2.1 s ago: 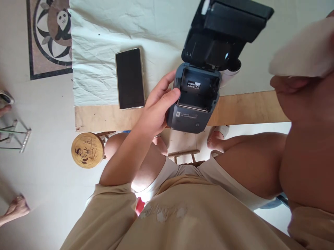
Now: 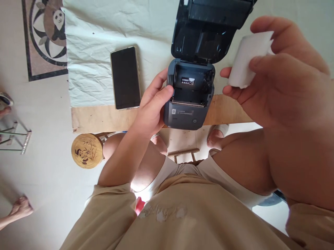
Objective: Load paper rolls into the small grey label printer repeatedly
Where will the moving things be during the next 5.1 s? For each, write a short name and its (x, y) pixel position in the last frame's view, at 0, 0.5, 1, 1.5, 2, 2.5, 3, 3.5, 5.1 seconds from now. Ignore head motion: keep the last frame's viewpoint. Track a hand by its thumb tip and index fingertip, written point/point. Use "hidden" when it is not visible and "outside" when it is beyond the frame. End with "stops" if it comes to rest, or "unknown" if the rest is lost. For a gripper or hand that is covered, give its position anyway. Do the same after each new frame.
white paper roll with wide black core: (249, 59) (208, 80) (194, 85) (188, 98) (190, 100) (189, 99) (192, 101) (191, 112) (186, 117)
left hand: (171, 83)/(178, 70) (171, 85)/(179, 69) (173, 93)/(180, 73) (176, 102)/(182, 74) (180, 114)/(180, 76) (183, 110)/(180, 74) (184, 114)/(179, 72) (184, 116)/(176, 73) (157, 75)/(176, 82)
right hand: (243, 67)/(244, 27) (212, 98)/(207, 66) (205, 92)/(201, 91) (191, 114)/(190, 110) (195, 105)/(197, 94) (196, 105)/(196, 98) (229, 75)/outside (208, 100)/(206, 93) (194, 109)/(204, 47)

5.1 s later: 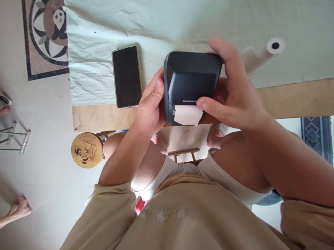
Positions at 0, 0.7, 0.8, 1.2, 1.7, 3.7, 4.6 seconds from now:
small grey label printer: (192, 87) (193, 85) (195, 84) (198, 90) (191, 82) stops
white paper roll with narrow core: (269, 51) (269, 51) (269, 51) (269, 51) hidden (221, 71) (192, 89)
white paper roll with wide black core: (188, 115) (195, 93) (197, 93) (200, 102) (279, 39) hidden hidden
left hand: (160, 73)/(179, 79) (177, 78)/(188, 70) (178, 79)/(190, 69) (187, 88)/(197, 77) (174, 76)/(182, 70) (173, 77)/(181, 69) (171, 80)/(180, 71)
right hand: (196, 106)/(206, 45) (255, 49)/(252, 51) (237, 61)/(234, 60) (202, 104)/(204, 90) (249, 54)/(252, 37) (211, 90)/(205, 62) (202, 97)/(197, 97)

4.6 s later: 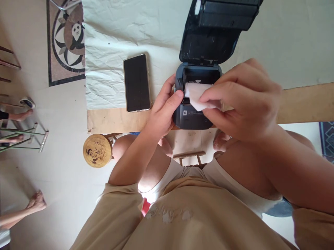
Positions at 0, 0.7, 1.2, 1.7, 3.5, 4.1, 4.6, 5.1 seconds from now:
white paper roll with narrow core: (199, 94) (198, 102) (197, 100) (200, 106) (195, 119) (193, 119) (193, 117) (200, 101)
left hand: (179, 87)/(187, 77) (197, 113)/(191, 79) (195, 111)/(190, 79) (196, 114)/(191, 78) (172, 82)/(185, 75) (168, 81)/(184, 75) (168, 81)/(184, 75) (184, 86)/(193, 74)
right hand: (210, 102)/(205, 102) (208, 105)/(207, 97) (208, 108)/(205, 106) (254, 73)/(287, 9) unknown

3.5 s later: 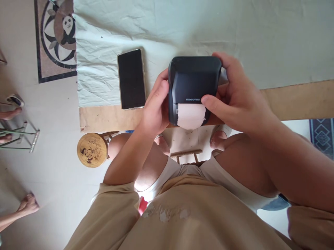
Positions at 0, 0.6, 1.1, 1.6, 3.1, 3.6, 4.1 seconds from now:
white paper roll with narrow core: (191, 115) (190, 115) (190, 113) (197, 96) (287, 44) (282, 45) hidden
left hand: (168, 78)/(181, 70) (164, 77)/(180, 71) (164, 76)/(180, 71) (180, 82)/(189, 69) (175, 78)/(183, 73) (176, 83)/(183, 72) (176, 82)/(183, 72)

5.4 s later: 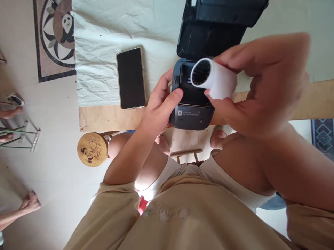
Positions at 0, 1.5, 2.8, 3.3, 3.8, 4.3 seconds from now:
white paper roll with wide black core: (213, 78) (195, 102) (194, 117) (193, 117) stops
left hand: (180, 87)/(184, 72) (190, 105)/(186, 73) (190, 99)/(187, 75) (187, 94)/(187, 75) (186, 89)/(185, 76) (164, 72)/(185, 67)
right hand: (214, 93)/(218, 71) (209, 101)/(216, 78) (204, 100)/(210, 58) unknown

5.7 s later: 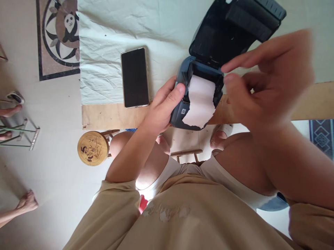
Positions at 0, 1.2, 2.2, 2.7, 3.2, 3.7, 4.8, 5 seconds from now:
white paper roll with narrow core: (278, 57) (278, 57) (278, 57) (280, 54) (302, 41) hidden (198, 92) (199, 91)
white paper roll with wide black core: (200, 97) hidden (236, 77) stops
left hand: (183, 79)/(196, 84) (178, 76)/(191, 83) (179, 76)/(192, 82) (179, 75)/(192, 82) (178, 75)/(192, 81) (180, 73)/(191, 81) (189, 102)/(189, 77) (191, 105)/(188, 80)

